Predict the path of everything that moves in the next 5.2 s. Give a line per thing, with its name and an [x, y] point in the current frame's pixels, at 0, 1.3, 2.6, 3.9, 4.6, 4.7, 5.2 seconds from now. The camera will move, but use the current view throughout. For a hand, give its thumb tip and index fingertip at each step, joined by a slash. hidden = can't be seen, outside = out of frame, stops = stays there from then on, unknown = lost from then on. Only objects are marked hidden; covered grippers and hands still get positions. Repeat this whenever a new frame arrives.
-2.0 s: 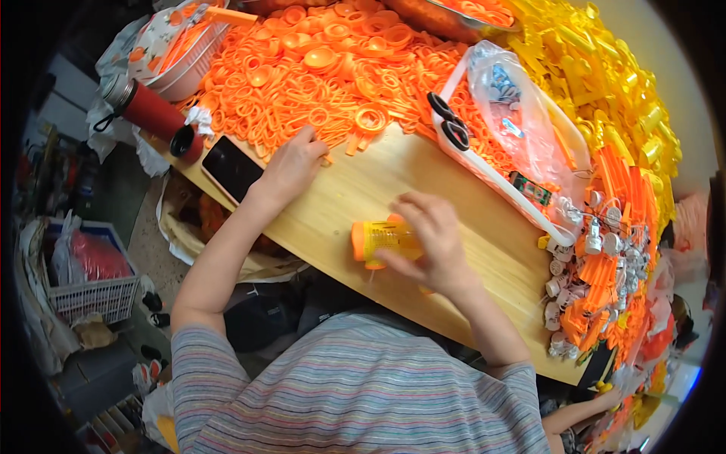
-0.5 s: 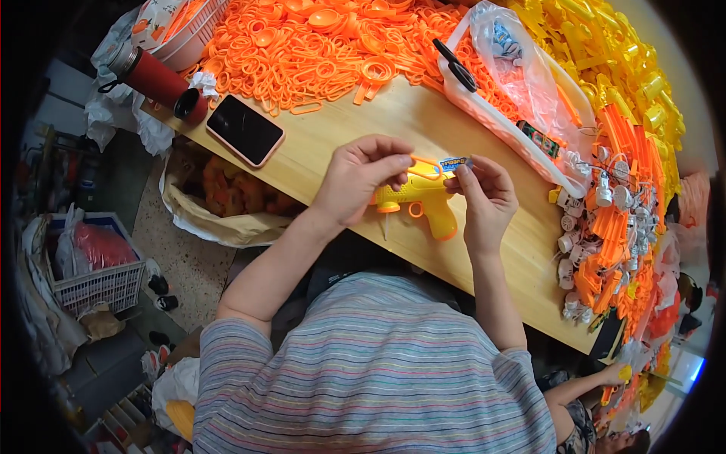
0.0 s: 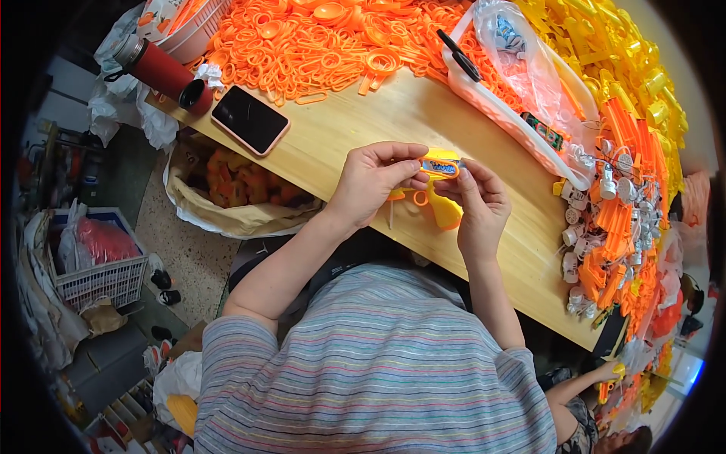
yellow and orange toy bubble gun: [431, 187] [431, 187] [431, 187] [421, 180] [232, 175] [229, 177] hidden
small blue printed label: [442, 168] [444, 173] hidden [428, 171] hidden hidden hidden
left hand: [415, 161]/[424, 149] [421, 168]/[428, 158] [440, 176]/[442, 157] [412, 173]/[418, 153] [226, 190]/[247, 175] [230, 182]/[264, 177] [365, 204]/[366, 202]
right hand: [465, 172]/[460, 161] [468, 179]/[461, 164] [448, 195]/[471, 178] [444, 168]/[451, 158] [466, 190]/[468, 174] [466, 199]/[471, 184] [536, 202]/[539, 208]

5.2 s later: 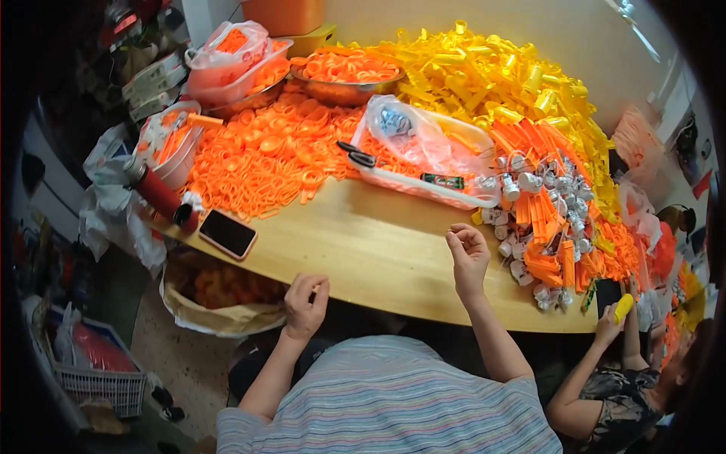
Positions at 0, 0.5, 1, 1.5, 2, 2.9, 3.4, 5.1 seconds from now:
yellow toy gun shell half: hidden hidden hidden [473, 105] [469, 110] [370, 216] [370, 229] [376, 231]
yellow toy gun shell half: hidden hidden hidden hidden hidden hidden [452, 82] [457, 215]
left hand: [320, 281]/[320, 279] [327, 273]/[324, 259] [328, 289]/[324, 272] [329, 279]/[329, 267] [331, 272]/[331, 263] [382, 265]/[376, 228] [383, 269]/[381, 251] [383, 257]/[380, 248]
right hand: [449, 234]/[454, 238] [457, 106]/[460, 106] [459, 85]/[467, 80] [459, 100]/[467, 99] [499, 97]/[496, 99] [443, 110]/[453, 111] [446, 101]/[462, 101] [550, 172]/[555, 178]

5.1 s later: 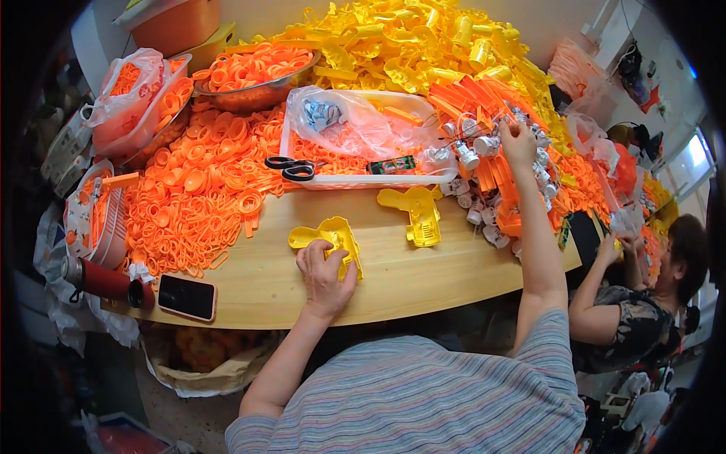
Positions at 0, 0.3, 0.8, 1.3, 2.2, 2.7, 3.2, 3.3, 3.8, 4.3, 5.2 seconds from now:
white motor unit with wires and tube: [488, 144] [489, 145] [513, 128] [541, 111] [523, 157] [522, 199] [497, 193] [498, 201] [469, 251] [479, 267] [480, 278]
orange wired battery holder: hidden hidden hidden [520, 104] [486, 138] [488, 154] [477, 202] [466, 206] [457, 205] [470, 228] [460, 243]
left hand: [350, 266]/[344, 257] [347, 263]/[341, 254] [342, 262]/[336, 254] [342, 262]/[336, 256] [339, 262]/[336, 255] [332, 263]/[332, 254] [376, 271]/[380, 261] [382, 269]/[387, 259] [444, 222]/[449, 198] [458, 231]/[466, 217] [447, 255]/[453, 227]
right hand: [499, 124]/[506, 129] [495, 120]/[495, 123] [528, 111]/[524, 109] [555, 93]/[547, 87] [522, 128]/[521, 130] [529, 157]/[523, 161] [503, 160]/[498, 166] [495, 168]/[492, 175] [470, 217]/[467, 221] [488, 233]/[483, 235] [484, 257]/[482, 252]

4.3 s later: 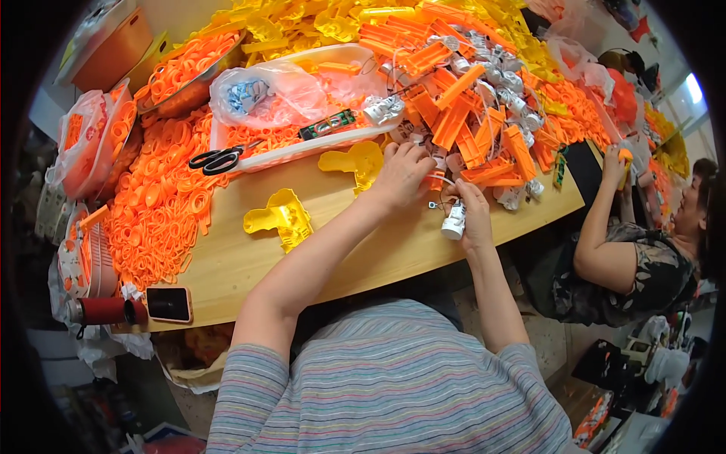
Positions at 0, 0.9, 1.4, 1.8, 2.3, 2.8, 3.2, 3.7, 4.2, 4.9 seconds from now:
yellow toy gun shell half: [285, 217] [285, 217] [285, 217] [285, 217] [285, 217] [285, 217] [274, 225] [243, 243] stops
white motor unit with wires and tube: [455, 221] [455, 236] [414, 232] [399, 241] [387, 251] [367, 246] [356, 240] [352, 253] [315, 220] [328, 217]
orange wired battery holder: [432, 179] [410, 201] [358, 265] [348, 272] [350, 288] [310, 271] [261, 286] [261, 286] [239, 270] [246, 274]
left hand: [426, 183]/[432, 165] [405, 215]/[406, 182] [376, 269]/[379, 252] [368, 271]/[367, 272] [357, 270]/[368, 279] [340, 273]/[323, 263] [322, 262]/[314, 252] [318, 257]/[324, 225] [294, 230]/[291, 221] [299, 227]/[297, 224]
right hand: [460, 181]/[455, 184] [457, 211]/[454, 205] [427, 191]/[414, 201] [411, 195]/[396, 209] [395, 203]/[381, 219] [363, 195]/[351, 213] [349, 195]/[341, 212] [341, 204]/[336, 224] [284, 181]/[289, 192] [325, 214]/[322, 190]

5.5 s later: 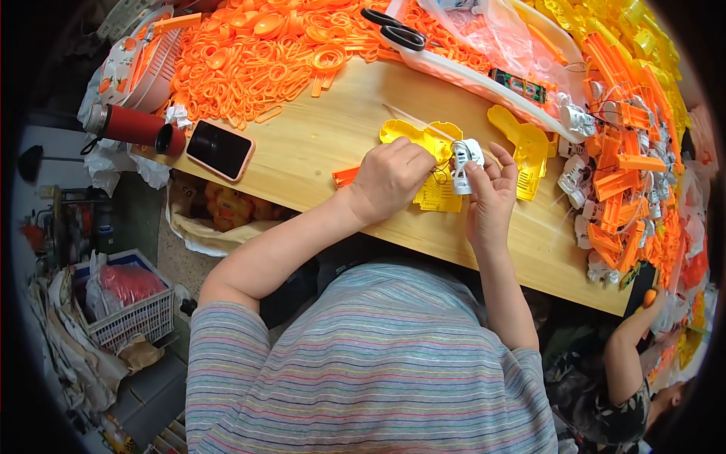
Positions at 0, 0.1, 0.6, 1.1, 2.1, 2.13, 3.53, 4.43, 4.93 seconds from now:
yellow toy gun shell half: [437, 165] [437, 165] [437, 165] [452, 167] [466, 160] [467, 159] [453, 187] [459, 187] [467, 195]
white motor unit with wires and tube: [466, 166] [465, 165] [467, 159] [454, 172] [428, 124] [430, 125] [448, 143] [452, 160] [459, 170]
orange wired battery holder: [347, 177] [347, 177] [365, 187] [339, 191] stops
left hand: [427, 170]/[430, 163] [427, 170]/[430, 164] [419, 155]/[421, 148] [429, 177]/[452, 149] [433, 145]/[429, 115] [432, 146]/[429, 115] [441, 165]/[440, 124] [447, 183]/[451, 144] [444, 184]/[454, 145]
right hand: [471, 164]/[489, 145] [471, 163]/[489, 145] [469, 159]/[489, 139] [441, 180]/[484, 143] [451, 184]/[505, 155] [452, 184]/[500, 153] [447, 182]/[488, 147] [436, 192]/[484, 144] [426, 175]/[477, 154]

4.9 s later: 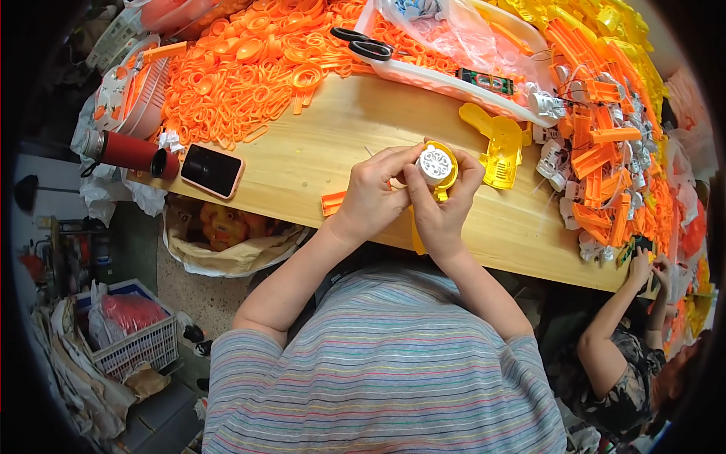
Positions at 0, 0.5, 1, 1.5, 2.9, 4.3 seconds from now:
yellow toy gun shell half: [440, 185] [417, 174] [408, 162] [396, 146] [392, 154] [408, 158]
white motor unit with wires and tube: [433, 166] [441, 165] [422, 157] [420, 157] [426, 161] [429, 158]
orange wired battery holder: [334, 203] [324, 187] [324, 162] [336, 147] stops
left hand: [421, 181]/[426, 143] [429, 172]/[457, 121] [407, 161]/[400, 154] [404, 183]/[412, 171] [415, 208]/[415, 200] [410, 154]/[398, 140]
right hand: [402, 174]/[448, 148] [438, 172]/[460, 144] [424, 170]/[428, 158] [420, 171]/[429, 161] [418, 173]/[433, 160] [426, 171]/[437, 157]

